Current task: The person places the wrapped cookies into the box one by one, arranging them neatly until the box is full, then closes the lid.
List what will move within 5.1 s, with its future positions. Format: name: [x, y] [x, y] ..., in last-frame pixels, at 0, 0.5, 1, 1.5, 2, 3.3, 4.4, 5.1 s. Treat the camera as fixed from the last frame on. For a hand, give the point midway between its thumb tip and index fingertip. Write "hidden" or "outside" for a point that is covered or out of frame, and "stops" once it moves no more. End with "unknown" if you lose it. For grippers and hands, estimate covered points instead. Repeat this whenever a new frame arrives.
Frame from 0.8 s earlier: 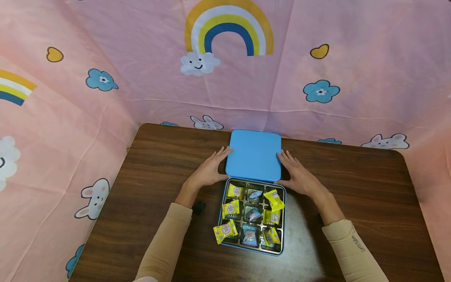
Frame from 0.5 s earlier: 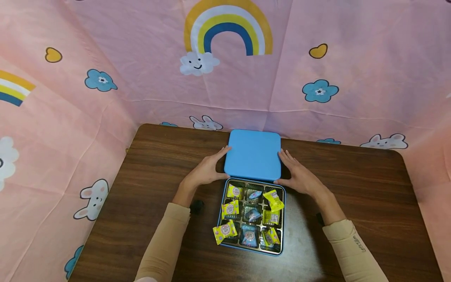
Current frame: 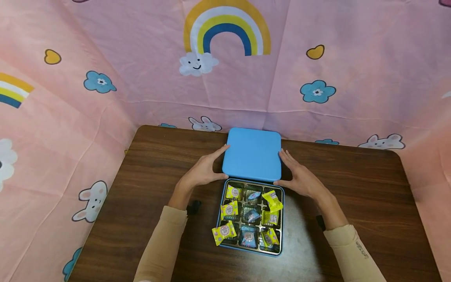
blue square tin lid: [253, 154] [254, 157] [253, 160] [252, 165] [251, 172] [250, 189] [248, 200] [247, 208]
left hand: [222, 161] [221, 164] [219, 167] [217, 172] [215, 180] [213, 198] [209, 209] [209, 219]
right hand: [269, 167] [271, 171] [272, 175] [272, 182] [271, 191] [271, 210] [269, 222] [268, 230]

